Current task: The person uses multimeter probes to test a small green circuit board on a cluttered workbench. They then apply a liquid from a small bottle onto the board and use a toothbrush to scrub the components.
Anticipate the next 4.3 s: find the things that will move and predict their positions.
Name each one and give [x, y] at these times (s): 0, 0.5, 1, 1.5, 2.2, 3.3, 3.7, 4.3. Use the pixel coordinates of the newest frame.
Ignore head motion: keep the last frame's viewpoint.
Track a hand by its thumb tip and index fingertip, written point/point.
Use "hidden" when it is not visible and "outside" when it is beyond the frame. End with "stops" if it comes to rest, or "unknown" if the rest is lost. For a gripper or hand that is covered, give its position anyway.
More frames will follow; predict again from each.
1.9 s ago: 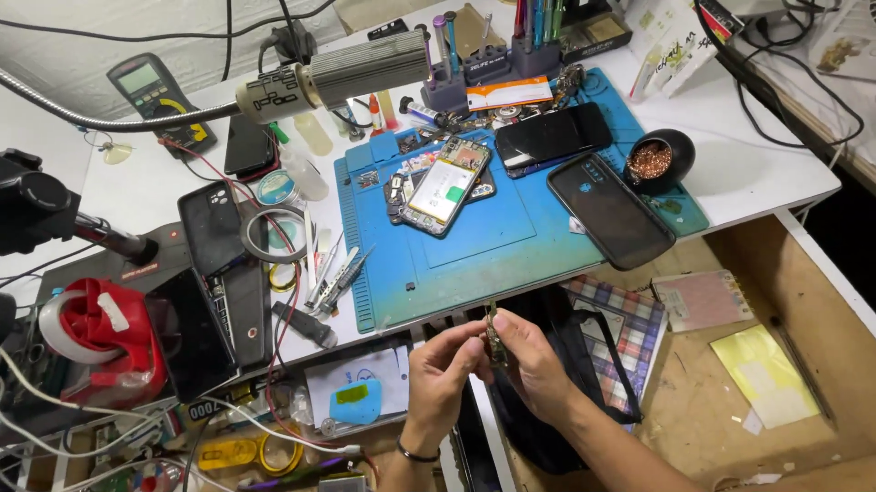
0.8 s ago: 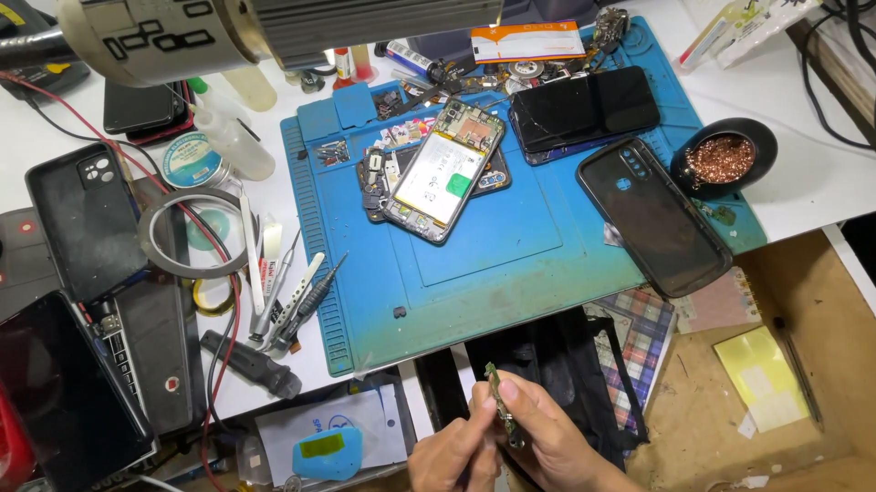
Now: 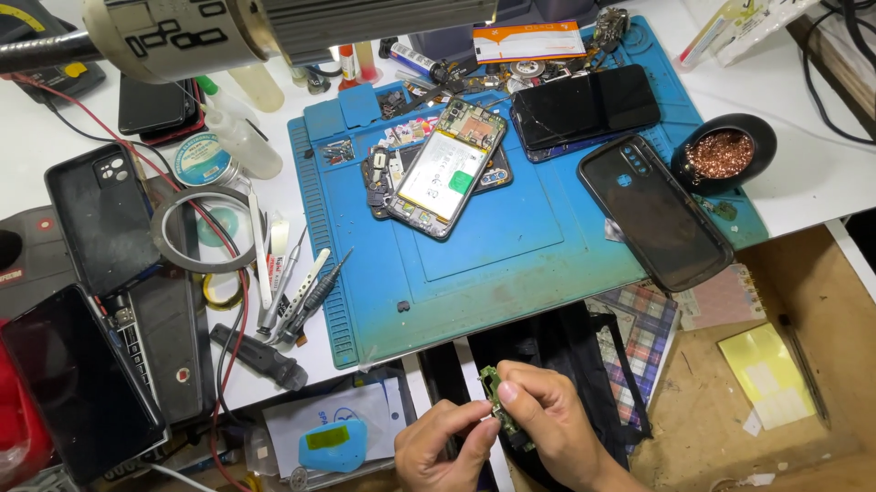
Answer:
small green circuit board: [504, 407] [508, 417] [478, 398] [485, 395] [499, 409] [494, 392] stops
left hand: [497, 419]/[490, 403] [500, 422]/[496, 413] [466, 397]/[471, 408] [467, 396]/[479, 402] [492, 421]/[476, 405] [479, 405]/[485, 395] stops
right hand: [502, 385]/[532, 421] [498, 384]/[537, 417] [488, 400]/[518, 429] [492, 394]/[510, 428] [498, 396]/[533, 427] [497, 381]/[529, 412] stops

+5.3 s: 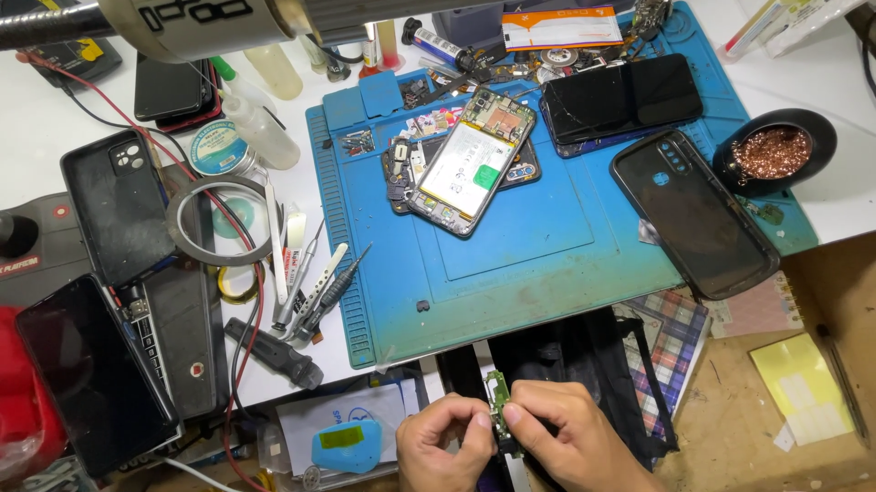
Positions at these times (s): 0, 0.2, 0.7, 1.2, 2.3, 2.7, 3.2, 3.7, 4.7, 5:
small green circuit board: [502, 414] [505, 412] [506, 415] [507, 411] [504, 409] [501, 404] [492, 369] [480, 387] [508, 413] [552, 374]
left hand: [487, 412]/[493, 426] [491, 416]/[499, 424] [495, 418]/[501, 427] [495, 407]/[507, 424] [500, 415]/[497, 424] [495, 406]/[499, 421] [464, 382]/[475, 362] [479, 387]/[488, 396] [514, 413]/[497, 428] [477, 384]/[486, 368]
right hand: [506, 407]/[542, 436] [507, 402]/[529, 443] [507, 409]/[518, 446] [512, 409]/[501, 457] [507, 407]/[505, 446] [509, 390]/[533, 434] [506, 396]/[528, 419] [498, 411]/[511, 436] [498, 385]/[511, 428] [543, 348]/[552, 392]

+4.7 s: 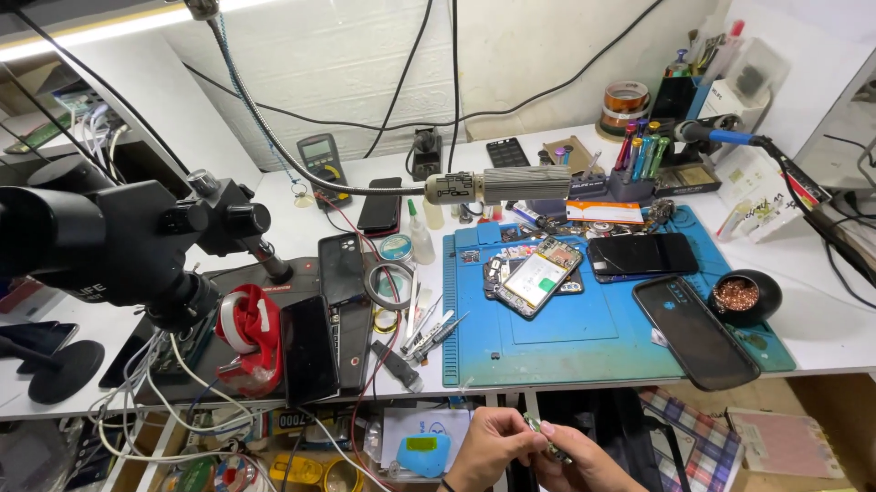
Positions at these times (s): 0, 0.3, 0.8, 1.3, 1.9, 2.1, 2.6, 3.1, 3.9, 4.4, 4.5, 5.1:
small green circuit board: [543, 437] [577, 411] [611, 375] [594, 370] [577, 370] [563, 376] [538, 392] [539, 388] stops
small clear squeeze bottle with needle tip: [422, 242] [422, 242] [422, 242] [418, 232] [402, 326] [408, 398] [462, 447] [490, 447] [496, 442] [491, 437] [491, 436] [485, 433]
left hand: [547, 434]/[534, 443] [523, 411]/[531, 404] [434, 324]/[437, 311] [432, 238]/[410, 222] [416, 321]/[398, 274] [424, 392]/[401, 335] [483, 465]/[479, 426] [511, 468]/[494, 450] [520, 463]/[497, 450] [513, 455]/[495, 447] [510, 455]/[497, 446] [507, 448]/[490, 440]
right hand: [539, 418]/[545, 454] [571, 391]/[576, 425] [617, 369]/[596, 383] [601, 370]/[583, 389] [580, 383]/[561, 386] [565, 391]/[544, 389] [552, 402]/[540, 391] [553, 394]/[545, 389] [554, 393]/[546, 388] [556, 395]/[544, 381] stops

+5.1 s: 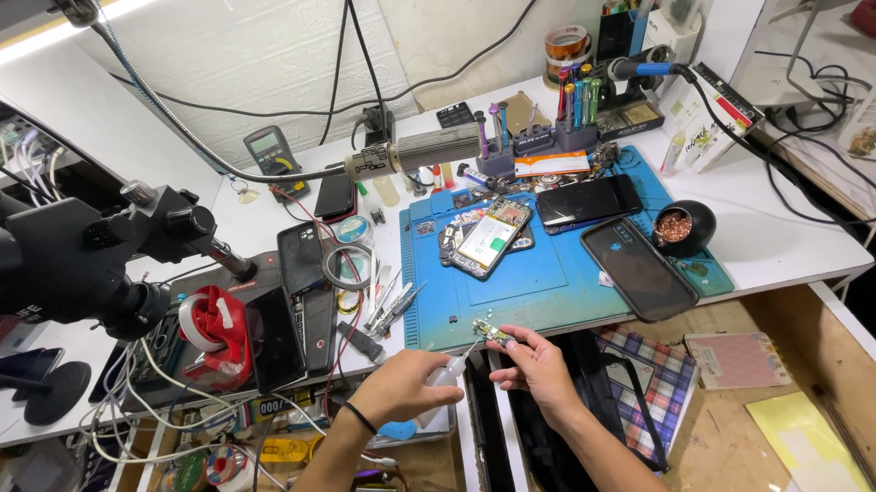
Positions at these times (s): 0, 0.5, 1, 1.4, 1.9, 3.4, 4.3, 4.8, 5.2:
small green circuit board: [493, 332] [495, 330] [502, 320] [511, 316] [510, 295] [506, 307] [494, 312] stops
small clear squeeze bottle with needle tip: [442, 384] [436, 377] [419, 274] [432, 273] stops
purple and green toothbrush: hidden hidden [303, 488] [303, 488] [303, 488] [283, 475] [472, 340] [462, 336] [468, 340]
left hand: [461, 394]/[448, 390] [459, 380]/[445, 370] [438, 276]/[424, 263] [416, 298]/[402, 282] outside outside [471, 365]/[478, 329] [457, 360]/[460, 323] [467, 367]/[477, 330]
right hand: [506, 341]/[499, 329] [510, 338]/[502, 326] [519, 329]/[511, 316] [526, 329]/[523, 312] [523, 305]/[518, 292] [517, 314]/[512, 303] [505, 319]/[502, 311] stops

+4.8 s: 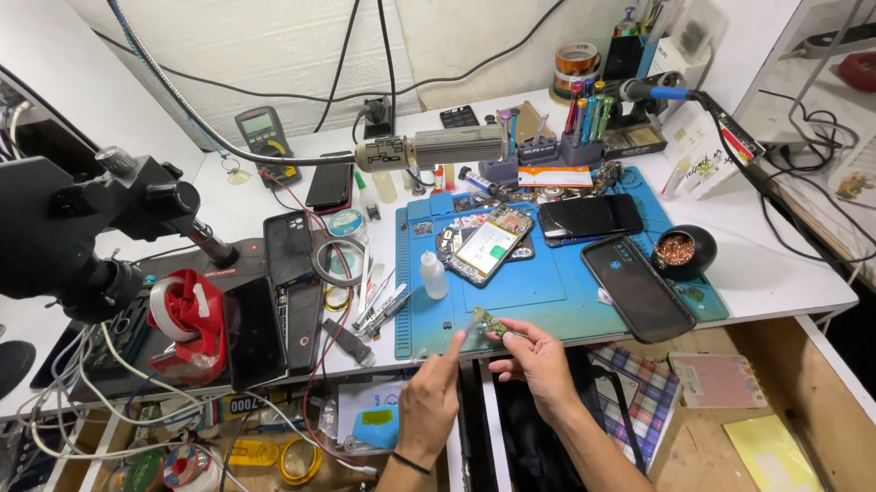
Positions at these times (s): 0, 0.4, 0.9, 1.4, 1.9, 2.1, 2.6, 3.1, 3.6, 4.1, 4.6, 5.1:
small green circuit board: [491, 324] [492, 324] [493, 323] [493, 325] [495, 328] [492, 325] [491, 330] [478, 345] [490, 334] stops
small clear squeeze bottle with needle tip: [434, 276] [434, 276] [434, 276] [434, 276] [434, 276] [434, 276] [434, 276] [434, 276] [434, 276] [434, 276] [429, 272] [451, 385]
purple and green toothbrush: [461, 344] [468, 349] [468, 347] [449, 335] [456, 341] [463, 349] [442, 346] [451, 335] [444, 347] [407, 338] [402, 256] [437, 348]
left hand: [449, 368]/[457, 331] [460, 377]/[474, 339] [462, 372]/[475, 337] [441, 362]/[447, 326] [446, 371]/[456, 333] [455, 380]/[468, 342] [451, 361]/[441, 331] [459, 347]/[461, 354] [440, 376]/[435, 343] [410, 357]/[413, 349] [444, 274]/[414, 275] [468, 402]/[435, 376]
right hand: [505, 334]/[497, 320] [506, 335]/[498, 321] [505, 335]/[498, 320] [507, 336]/[499, 322] [507, 337]/[498, 322] [508, 338]/[500, 323] [507, 340]/[497, 327] [497, 351]/[481, 345] [501, 347]/[493, 334] [506, 338]/[502, 327] stops

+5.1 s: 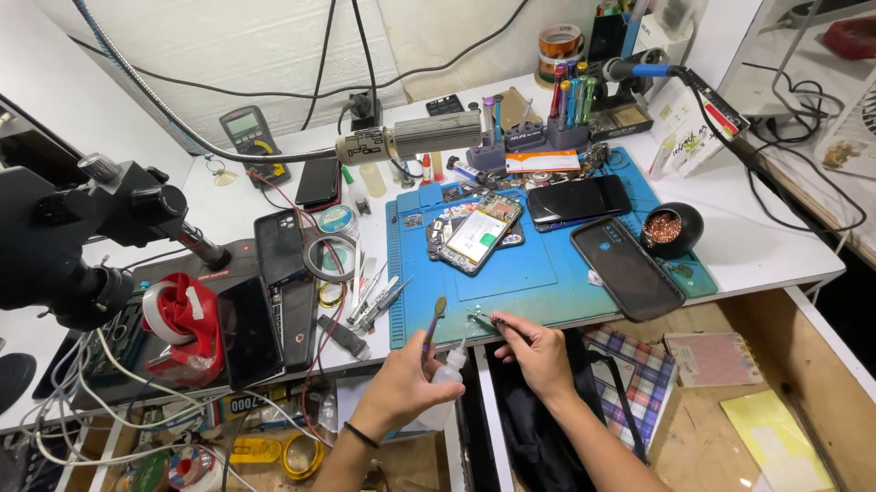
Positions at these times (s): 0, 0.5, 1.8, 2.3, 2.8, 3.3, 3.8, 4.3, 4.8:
small clear squeeze bottle with needle tip: [446, 373] [445, 384] [439, 376] [425, 334] [420, 275] stops
purple and green toothbrush: [428, 336] [438, 329] [443, 316] [400, 286] [388, 254] [463, 333] [465, 340] stops
left hand: [464, 389]/[431, 365] [470, 383]/[440, 357] [462, 377]/[440, 342] [441, 337]/[415, 310] [434, 275]/[402, 264] [461, 341]/[465, 322] [466, 348]/[471, 344] [470, 352]/[475, 342] [467, 355]/[473, 349]

